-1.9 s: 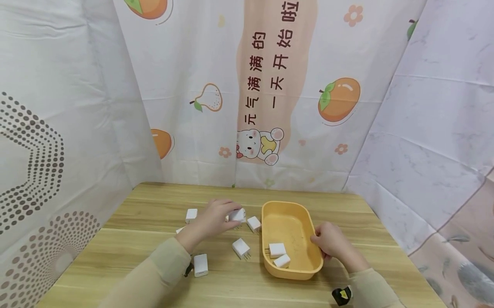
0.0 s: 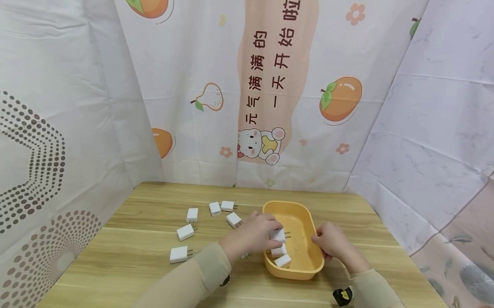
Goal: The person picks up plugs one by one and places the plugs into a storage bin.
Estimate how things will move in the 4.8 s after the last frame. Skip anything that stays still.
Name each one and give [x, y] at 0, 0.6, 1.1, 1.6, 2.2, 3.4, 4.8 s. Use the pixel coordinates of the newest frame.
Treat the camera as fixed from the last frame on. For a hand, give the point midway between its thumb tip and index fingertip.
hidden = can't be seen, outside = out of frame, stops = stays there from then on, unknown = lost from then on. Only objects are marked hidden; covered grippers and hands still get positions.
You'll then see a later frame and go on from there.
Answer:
white charger plug: [278, 235] [278, 241] [279, 246] stops
left hand: [287, 239] [285, 246] [285, 247] [285, 247] [279, 237] [238, 218] [198, 214]

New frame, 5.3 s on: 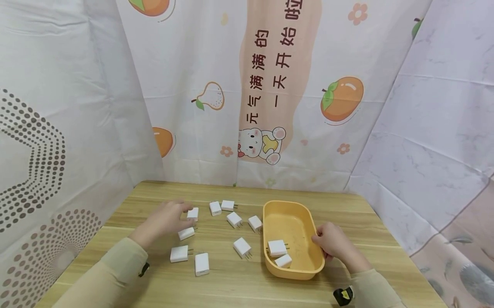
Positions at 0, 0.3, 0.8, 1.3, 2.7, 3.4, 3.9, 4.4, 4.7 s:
white charger plug: [186, 233] [186, 233] [188, 230] [188, 230] [188, 231] [194, 222] [206, 221] [221, 221] [231, 224]
left hand: [197, 218] [195, 223] [191, 235] [188, 237] [190, 236] [199, 227] [211, 228] [227, 226] [236, 228]

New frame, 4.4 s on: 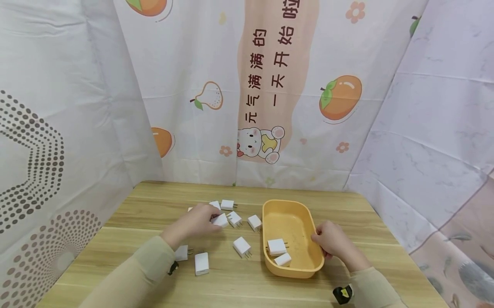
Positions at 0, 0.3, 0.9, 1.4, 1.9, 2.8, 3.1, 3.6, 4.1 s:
white charger plug: [220, 221] [230, 223] [248, 228] [261, 233] [272, 238] [276, 233] [274, 230] [287, 231] [287, 231]
left hand: [227, 226] [236, 227] [255, 235] [268, 238] [279, 244] [282, 237] [281, 233] stops

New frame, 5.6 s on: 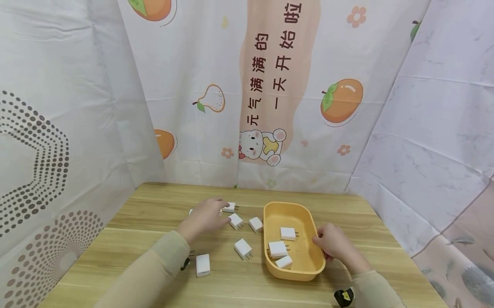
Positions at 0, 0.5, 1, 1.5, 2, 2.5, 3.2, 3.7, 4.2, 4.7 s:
white charger plug: [181, 254] [181, 254] [181, 254] [181, 254] [181, 254] [181, 254] [181, 254] [181, 255] [185, 250] [193, 232]
left hand: [233, 214] [221, 213] [208, 212] [202, 220] [200, 237] [194, 253] [186, 260] [187, 258] [189, 255] [196, 238]

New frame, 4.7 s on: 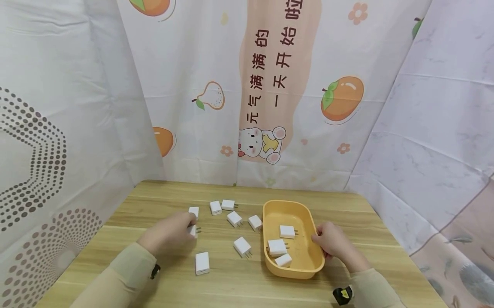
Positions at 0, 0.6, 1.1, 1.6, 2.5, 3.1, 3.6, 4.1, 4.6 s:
white charger plug: [192, 230] [199, 213] [209, 207] [225, 208] [252, 212] [266, 216] [276, 221] [278, 225] [276, 228]
left hand: [195, 236] [207, 214] [219, 207] [234, 209] [262, 213] [276, 218] [286, 223] [287, 228] [285, 232]

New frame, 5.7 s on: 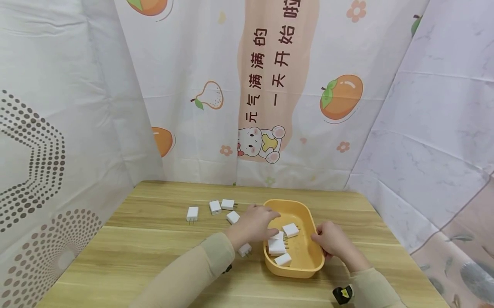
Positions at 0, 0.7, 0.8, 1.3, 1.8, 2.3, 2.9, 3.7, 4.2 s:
left hand: [284, 226] [270, 214] [267, 212] [254, 205] [237, 200] [222, 197] [211, 196] [207, 202] [205, 212]

